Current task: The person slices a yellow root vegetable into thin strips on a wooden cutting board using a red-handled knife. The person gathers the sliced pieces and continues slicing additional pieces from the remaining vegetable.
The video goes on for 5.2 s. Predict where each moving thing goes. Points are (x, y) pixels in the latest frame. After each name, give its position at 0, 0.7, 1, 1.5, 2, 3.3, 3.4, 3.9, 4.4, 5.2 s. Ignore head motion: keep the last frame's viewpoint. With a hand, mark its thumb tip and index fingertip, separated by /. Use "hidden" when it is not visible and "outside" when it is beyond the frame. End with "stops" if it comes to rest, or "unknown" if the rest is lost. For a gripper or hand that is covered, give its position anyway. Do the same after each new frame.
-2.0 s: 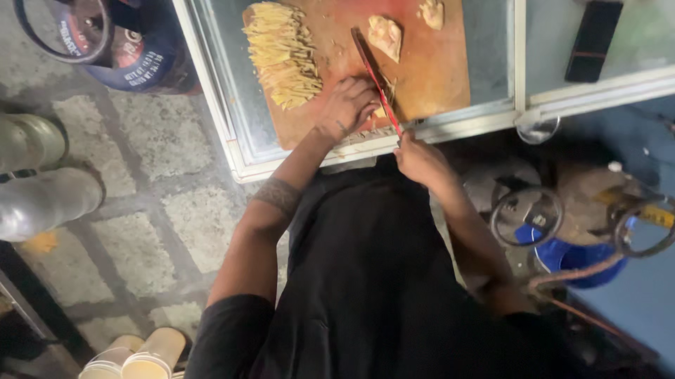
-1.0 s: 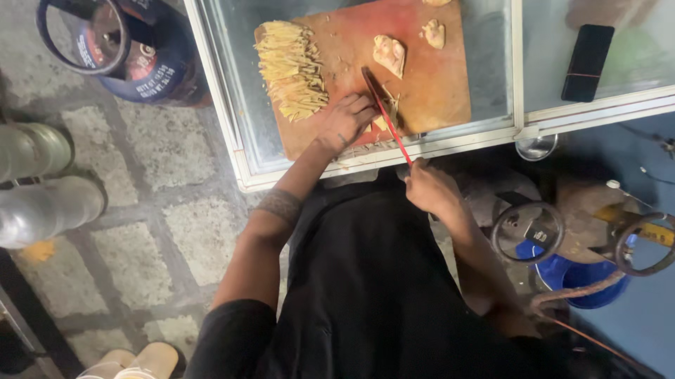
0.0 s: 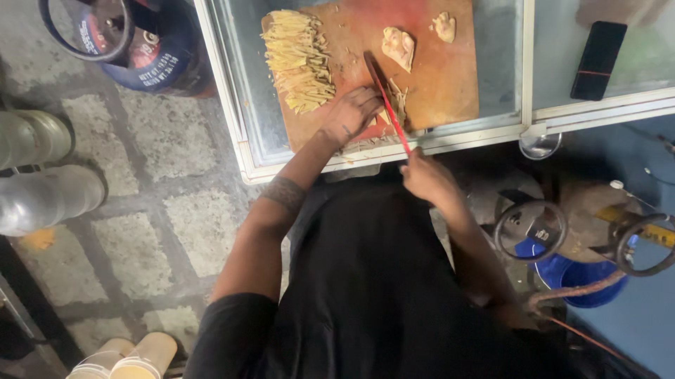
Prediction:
long red knife: (392, 116) (383, 101) (383, 101) (393, 117) (384, 101) (391, 121) (382, 108) (383, 104) (383, 104) (387, 116)
left hand: (378, 109)/(380, 102) (375, 108)/(376, 98) (372, 104)/(378, 96) (373, 105)/(380, 97) (371, 105)/(378, 97) (367, 100)/(372, 94) (365, 100)/(374, 92) (362, 105)/(366, 95) (361, 114)/(371, 95) (362, 111)/(373, 97)
right hand: (395, 160)/(410, 147) (393, 153)/(411, 137) (395, 152)/(414, 133) (396, 166)/(408, 156) (398, 160)/(408, 147) (394, 165)/(409, 153) (397, 160)/(411, 151) (396, 155)/(407, 143) (401, 157)/(414, 148) (391, 160)/(406, 149)

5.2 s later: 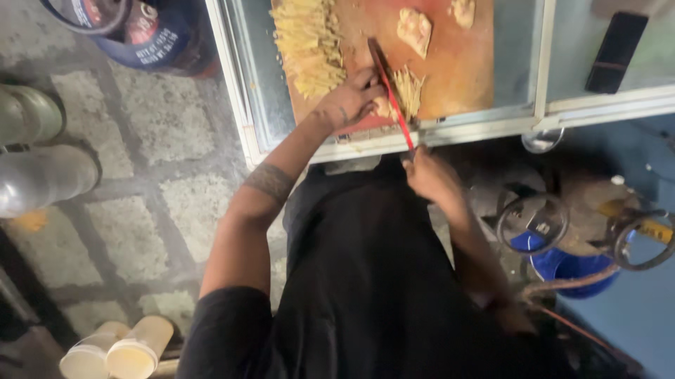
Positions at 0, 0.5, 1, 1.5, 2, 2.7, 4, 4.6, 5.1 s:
long red knife: (397, 109) (390, 91) (382, 85) (389, 95) (392, 94) (385, 90) (386, 92) (388, 100) (392, 101)
left hand: (373, 104)/(385, 90) (371, 105)/(383, 88) (370, 102)/(382, 85) (372, 100)/(381, 84) (374, 90)/(379, 81) (374, 91)/(380, 84) (368, 89)/(379, 79) stops
right hand: (399, 156)/(414, 144) (399, 155)/(413, 144) (390, 145)/(405, 133) (392, 144)/(406, 131) (393, 153)/(406, 148) (390, 147)/(408, 129) (389, 149)/(405, 137) (391, 156)/(408, 146) (389, 158)/(403, 147)

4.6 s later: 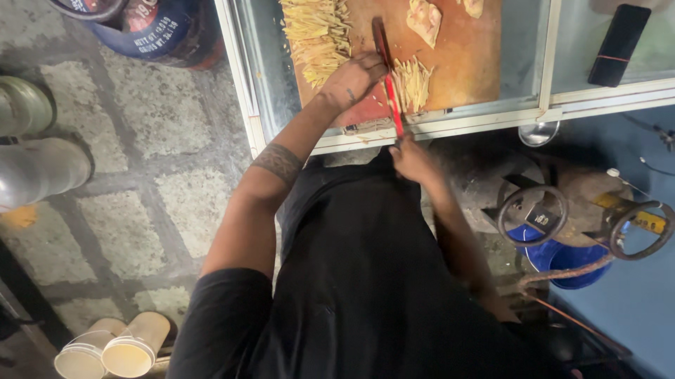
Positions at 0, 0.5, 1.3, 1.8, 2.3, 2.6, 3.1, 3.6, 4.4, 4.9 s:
long red knife: (391, 91) (394, 92) (396, 80) (493, 59) (497, 67) (487, 64) (461, 51) (454, 37) (490, 27) (573, 70)
bunch of thin-cut ginger: (409, 84) (414, 86) (407, 86) (403, 91) (404, 85) (395, 93) (339, 93) (339, 83) (337, 69) (336, 81)
small peeled ginger piece: (474, 6) (474, 6) (474, 6) (474, 6) (474, 6) (474, 6) (474, 6) (474, 6) (474, 6) outside
left hand: (373, 80)/(386, 70) (372, 77)/(382, 69) (369, 95)/(371, 74) (374, 119)/(431, 71) (396, 106)/(423, 68) (401, 107)/(401, 73) (357, 109)/(326, 82) (356, 98)/(338, 53) (363, 102)/(336, 36) (517, 11)/outside
right hand: (394, 146)/(410, 136) (391, 149)/(404, 138) (395, 134)/(394, 141) (450, 127)/(459, 128) (453, 134)/(461, 136) (449, 132)/(456, 131) (438, 125)/(445, 124) (436, 116)/(444, 113) (452, 105)/(460, 104) (506, 132)/(512, 133)

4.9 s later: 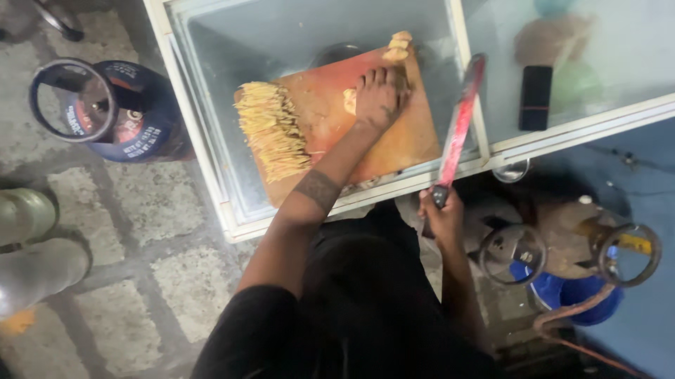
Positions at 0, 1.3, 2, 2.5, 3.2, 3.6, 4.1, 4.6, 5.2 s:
long red knife: (460, 135) (395, 135) (345, 152) (356, 162) (342, 147) (350, 154) (345, 147) stops
small peeled ginger piece: (397, 84) (346, 175) (344, 168) (345, 168) (344, 165) (344, 164) (349, 160) stops
left hand: (404, 96)/(389, 72) (354, 182)/(348, 150) (338, 174)/(339, 162) (343, 172)/(343, 160) (343, 175)/(345, 161) (342, 171)/(342, 160) (344, 175)/(342, 159) (338, 169)/(343, 161) (338, 169)/(340, 159)
right hand: (423, 193)/(429, 192) (384, 198)/(391, 196) (369, 202)/(380, 191) (376, 207)/(387, 194) (371, 200)/(383, 181) (371, 204)/(379, 191) (367, 199)/(378, 175) (371, 204)/(379, 192) (370, 207)/(380, 190)

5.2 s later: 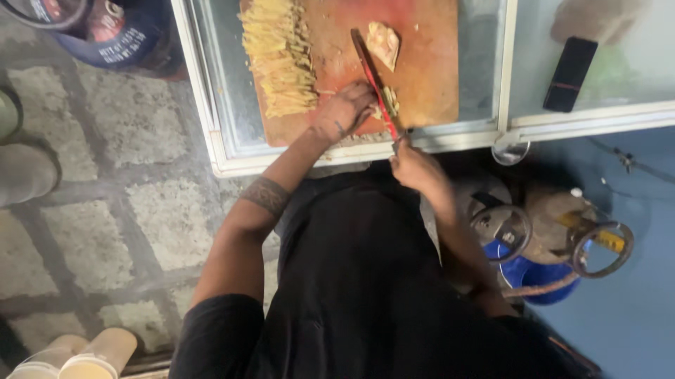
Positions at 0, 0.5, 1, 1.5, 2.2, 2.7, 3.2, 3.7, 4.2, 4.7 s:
long red knife: (380, 95) (374, 92) (377, 106) (377, 98) (380, 111) (375, 99) (377, 107) (379, 109) (372, 98) (379, 97)
left hand: (371, 114)/(375, 103) (370, 114)/(374, 107) (370, 110)/(374, 103) (365, 107)/(371, 99) (368, 106)/(372, 98) (361, 108)/(366, 97) (364, 104)/(366, 96) (358, 108)/(366, 99) (358, 107)/(369, 94) (351, 110)/(354, 94)

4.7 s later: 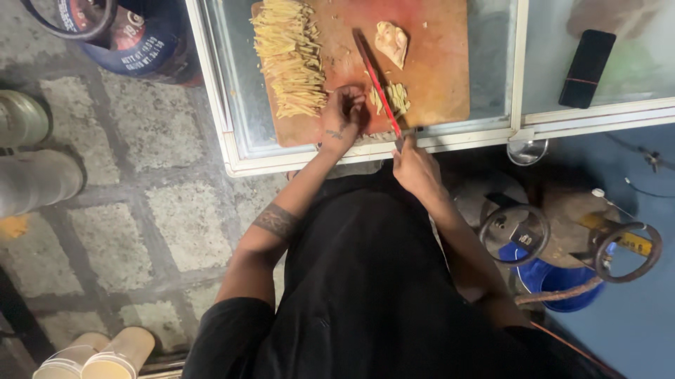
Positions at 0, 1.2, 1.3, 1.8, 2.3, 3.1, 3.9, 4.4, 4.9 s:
long red knife: (382, 95) (410, 30) (403, 30) (415, 32) (409, 35) (386, 33) (412, 43) (405, 43) (402, 47)
small peeled ginger piece: (391, 100) (382, 105) (383, 106) (383, 106) (381, 106) (377, 109) stops
left hand: (354, 108)/(357, 92) (369, 123)/(401, 80) (373, 125)/(400, 82) (373, 127)/(393, 83) (383, 125)/(385, 91) (385, 127)/(375, 94) (383, 125)/(378, 94) (375, 118)/(380, 93) (375, 123)/(380, 91)
right hand: (393, 150)/(408, 134) (402, 100)/(407, 83) (402, 102)/(403, 85) (402, 100)/(405, 90) (398, 104)/(400, 92) (388, 94)/(393, 84) (391, 108)/(398, 100) (383, 108)/(392, 100) (378, 112)/(389, 106)

